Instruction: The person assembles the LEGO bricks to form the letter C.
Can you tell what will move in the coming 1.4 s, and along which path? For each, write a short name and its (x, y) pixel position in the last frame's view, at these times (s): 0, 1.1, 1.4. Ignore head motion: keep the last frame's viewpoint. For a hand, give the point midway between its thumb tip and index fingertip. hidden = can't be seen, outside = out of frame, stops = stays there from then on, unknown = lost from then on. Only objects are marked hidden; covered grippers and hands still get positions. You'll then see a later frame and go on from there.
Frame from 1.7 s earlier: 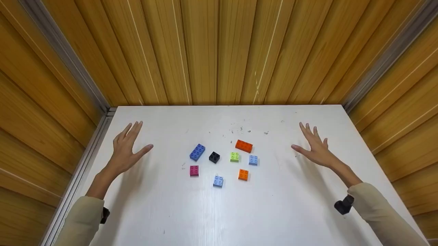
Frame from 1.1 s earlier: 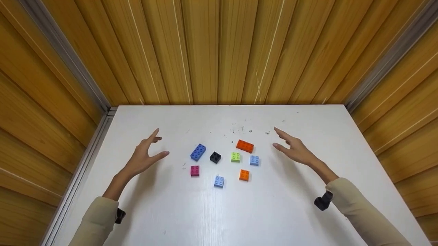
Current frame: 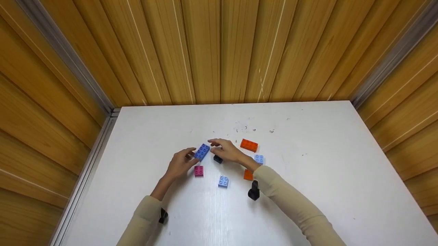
long blue brick: (202, 152) (205, 152) (213, 160)
left hand: (201, 157) (207, 156) (213, 164)
right hand: (214, 147) (216, 151) (223, 161)

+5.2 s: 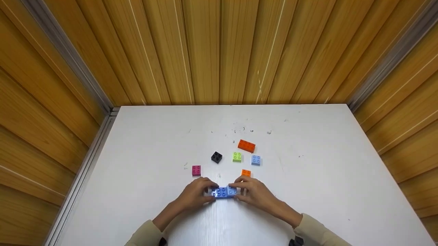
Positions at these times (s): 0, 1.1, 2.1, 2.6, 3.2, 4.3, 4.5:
magenta square brick: (196, 170) (196, 170) (196, 170) (200, 173) (211, 186) (211, 191) (211, 191)
left hand: (220, 196) (220, 196) (200, 173) (202, 175) (214, 189) (214, 193) (215, 193)

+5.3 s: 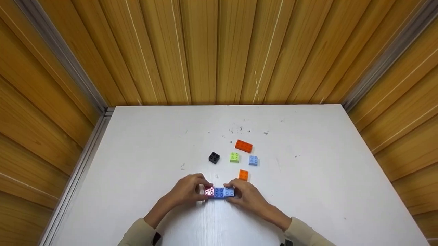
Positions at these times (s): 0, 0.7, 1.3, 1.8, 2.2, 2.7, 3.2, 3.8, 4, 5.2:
black square brick: (214, 158) (214, 158) (214, 157) (210, 162) (209, 172) (210, 188) stops
left hand: (215, 195) (224, 169) (221, 159) (214, 164) (214, 174) (214, 191) (215, 193) (215, 195) (215, 194) (225, 164)

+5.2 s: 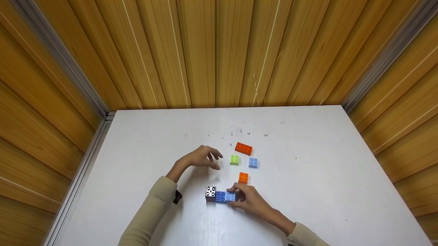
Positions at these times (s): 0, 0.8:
left hand: (225, 166) (238, 163)

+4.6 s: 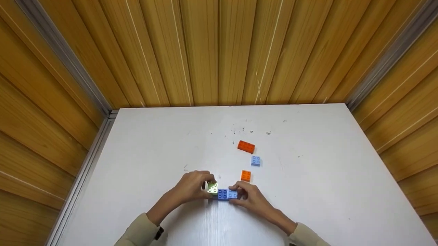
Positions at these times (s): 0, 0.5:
left hand: (217, 194) (225, 167)

